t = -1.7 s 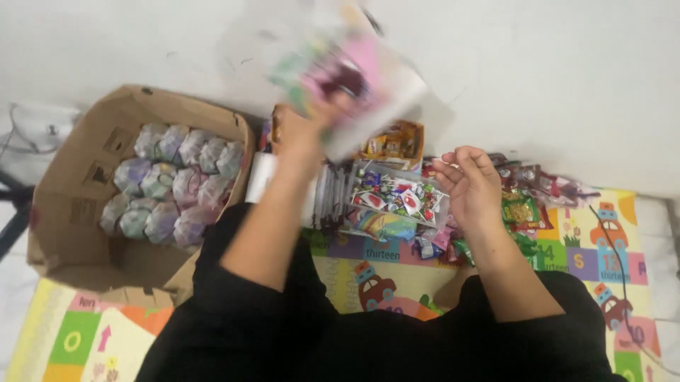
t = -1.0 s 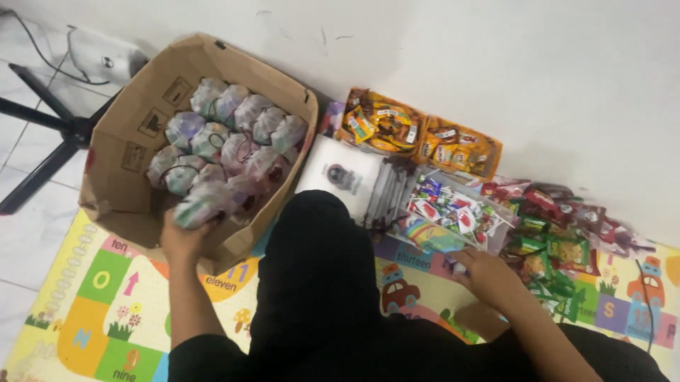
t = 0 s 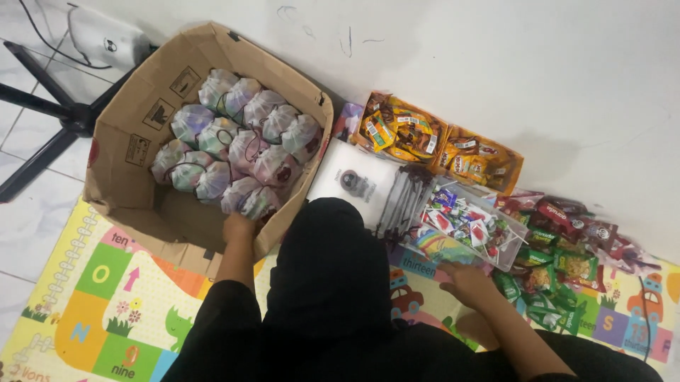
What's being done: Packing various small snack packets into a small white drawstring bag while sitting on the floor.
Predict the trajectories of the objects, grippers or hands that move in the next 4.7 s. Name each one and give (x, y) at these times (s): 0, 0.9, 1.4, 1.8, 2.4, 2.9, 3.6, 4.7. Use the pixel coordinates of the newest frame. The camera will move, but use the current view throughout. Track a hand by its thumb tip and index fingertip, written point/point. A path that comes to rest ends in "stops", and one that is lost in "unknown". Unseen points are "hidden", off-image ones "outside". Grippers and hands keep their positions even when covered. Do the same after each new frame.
pink panda snack packet: hidden hidden (502, 267) (502, 267) (502, 267) (561, 247) (523, 222) (473, 199)
left hand: (252, 224)/(243, 221) (280, 171)/(256, 143) (433, 219)/(436, 195) (448, 213)/(451, 190) (447, 208)/(453, 190) (459, 213)/(460, 192) (538, 231)/(527, 209) (456, 218)/(457, 190)
right hand: (441, 283)/(436, 266) (462, 301)/(471, 304) (499, 295)/(501, 294) (490, 277)/(498, 278) (476, 271)/(489, 258) (552, 253)/(573, 253) (517, 239)/(529, 221) (520, 231)/(531, 228)

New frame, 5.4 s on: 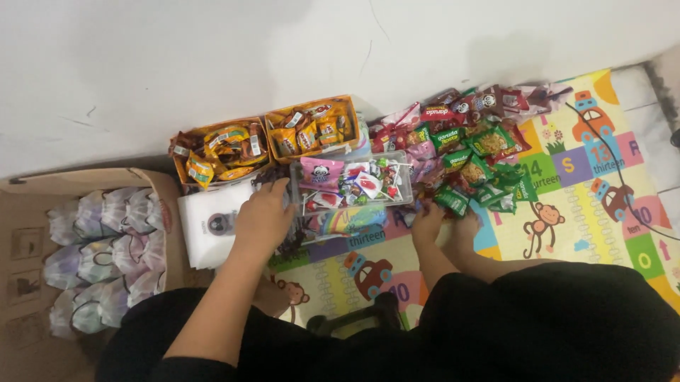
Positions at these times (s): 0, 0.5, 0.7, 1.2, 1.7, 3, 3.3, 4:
red Garuda Rosta packet: (402, 117) (402, 117) (402, 117) (394, 134) (346, 176) (329, 181) (321, 188) (320, 188)
small yellow snack bar: hidden hidden hidden hidden (189, 185) (189, 185) (191, 181) (318, 180)
left hand: (292, 205)/(283, 183) (310, 195)/(305, 173) (311, 194)/(306, 172) (349, 206)/(346, 165) (363, 205)/(347, 177) (263, 196)/(245, 179) (252, 202)/(221, 177) (312, 174)/(287, 141)
right hand: (422, 208)/(426, 203) (433, 143)/(430, 134) (438, 136)/(437, 124) (418, 124)/(416, 124) (364, 205)/(377, 158) (326, 195)/(339, 177) (339, 203)/(343, 180) (342, 179)/(342, 157)

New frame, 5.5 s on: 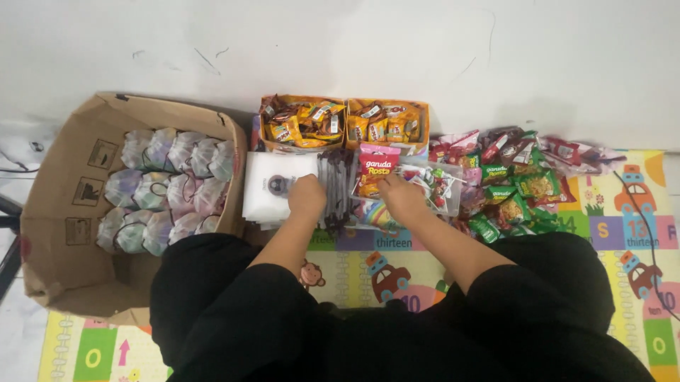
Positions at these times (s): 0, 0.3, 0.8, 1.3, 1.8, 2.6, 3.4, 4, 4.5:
red Garuda Rosta packet: (376, 175) (376, 175) (376, 175) (376, 175) (373, 176) (425, 121) (394, 127) (379, 141) (377, 144)
white drawstring bag with bear logo: (278, 186) (288, 184) (367, 137) (359, 146) (355, 148) (371, 156) (391, 131) (398, 144) (398, 160)
left hand: (316, 189)/(314, 190) (320, 181)/(321, 179) (393, 163)/(386, 150) (339, 153)/(349, 138) (341, 158)/(348, 140) (362, 164)/(365, 142) (410, 188)/(430, 153) (367, 124)/(340, 93) (378, 160)/(359, 141)
right hand: (381, 193)/(385, 191) (379, 194)/(383, 191) (397, 147)/(391, 148) (399, 137)/(394, 130) (379, 165)/(380, 160) (423, 135)/(442, 108) (418, 156)/(414, 156) (421, 165)/(415, 160) (415, 161)/(406, 154)

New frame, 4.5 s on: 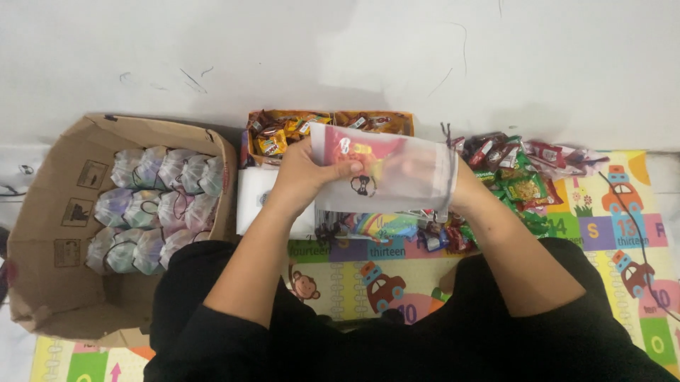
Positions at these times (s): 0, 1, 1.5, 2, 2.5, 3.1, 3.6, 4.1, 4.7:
pink panda snack packet: hidden hidden (477, 75) (420, 142) (420, 132) (381, 161) (364, 168) (339, 151) (333, 150)
red Garuda Rosta packet: (361, 155) (310, 121) (315, 115) (353, 128) (372, 117) (380, 123) (365, 128) (321, 113) (299, 105)
white drawstring bag with bear logo: (380, 170) (348, 122) (351, 116) (383, 141) (404, 135) (392, 146) (380, 147) (355, 114) (344, 108)
left hand: (361, 171)/(344, 153) (337, 146)/(316, 124) (332, 137)/(315, 120) (370, 150)/(351, 132) (372, 166)/(367, 132) (386, 173)/(370, 139) (377, 164)/(360, 138) (357, 132)/(331, 116) (333, 130)/(321, 114)
right hand: (399, 169)/(390, 164) (377, 180)/(384, 164) (482, 90)/(539, 53) (448, 152)/(439, 146) (421, 137)/(442, 122) (400, 178)/(406, 153) (391, 172)/(406, 151) (419, 131)/(425, 122) (375, 203)/(374, 187)

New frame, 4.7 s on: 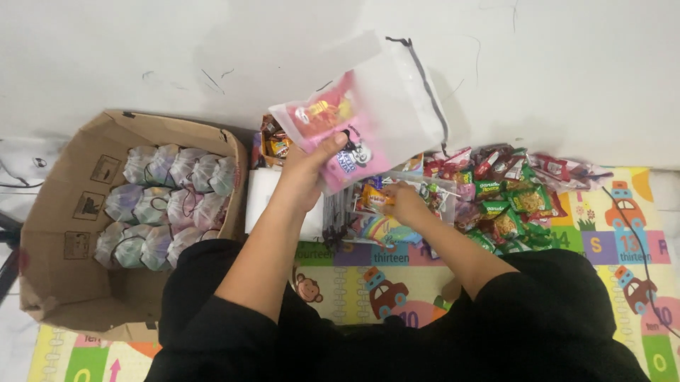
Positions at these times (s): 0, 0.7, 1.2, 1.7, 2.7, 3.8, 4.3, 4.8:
pink panda snack packet: (351, 155) (360, 163) (372, 178) (378, 180) (387, 162) (377, 158) (405, 168) (392, 164)
red Garuda Rosta packet: (322, 110) (340, 118) (370, 132) (379, 135) (350, 129) (357, 142) hidden hidden
small yellow snack bar: (376, 197) (498, 105) (429, 165) hidden hidden hidden hidden hidden
white drawstring bag with bear logo: (363, 115) (381, 126) (402, 155) (402, 160) (391, 121) (376, 129) (405, 164) (398, 151)
left hand: (353, 135)/(340, 120) (362, 138)/(357, 129) (379, 159)/(372, 143) (397, 181)/(388, 156) (388, 152)/(368, 128) (372, 177)/(340, 140) (377, 170)/(366, 147) (374, 169)/(354, 145)
right hand: (383, 210)/(382, 194) (509, 117)/(518, 110) (438, 184)/(439, 155) (432, 152)/(425, 142) (446, 139)/(470, 118) (417, 157)/(421, 150) (419, 209)/(414, 194) (405, 177)/(418, 181)

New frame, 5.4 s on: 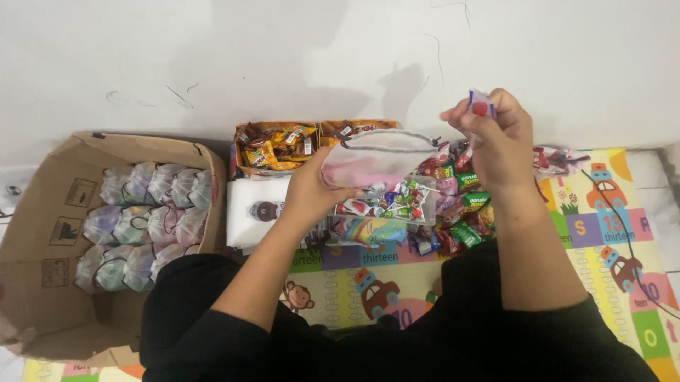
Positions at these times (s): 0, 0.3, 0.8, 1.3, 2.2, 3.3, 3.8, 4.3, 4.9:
pink panda snack packet: (359, 175) (365, 186) (371, 195) (379, 190) (373, 210) (369, 197) (367, 208) (380, 202) (356, 198)
white drawstring bag with bear logo: (376, 159) (380, 170) (374, 180) (374, 166) (375, 193) (366, 189) (364, 199) (377, 184) (357, 195)
purple wrapped lollipop: (480, 106) (422, 123) (364, 170) (358, 165) (364, 195) (359, 178) (359, 177) (360, 175) hidden
left hand: (356, 193)/(337, 156) (357, 206)/(344, 164) (360, 215)/(353, 174) (370, 204)/(351, 164) (344, 168)/(341, 168) (303, 168)/(302, 172) (310, 161)/(309, 167) (373, 216)/(362, 177) (327, 169)/(338, 188)
right hand: (461, 117)/(478, 120) (430, 133)/(446, 115) (392, 171)/(381, 166) (409, 145)/(412, 119) (406, 180)/(403, 173) (438, 158)/(426, 154) (371, 190)/(368, 178) (389, 140)/(387, 145) (382, 215)/(366, 187)

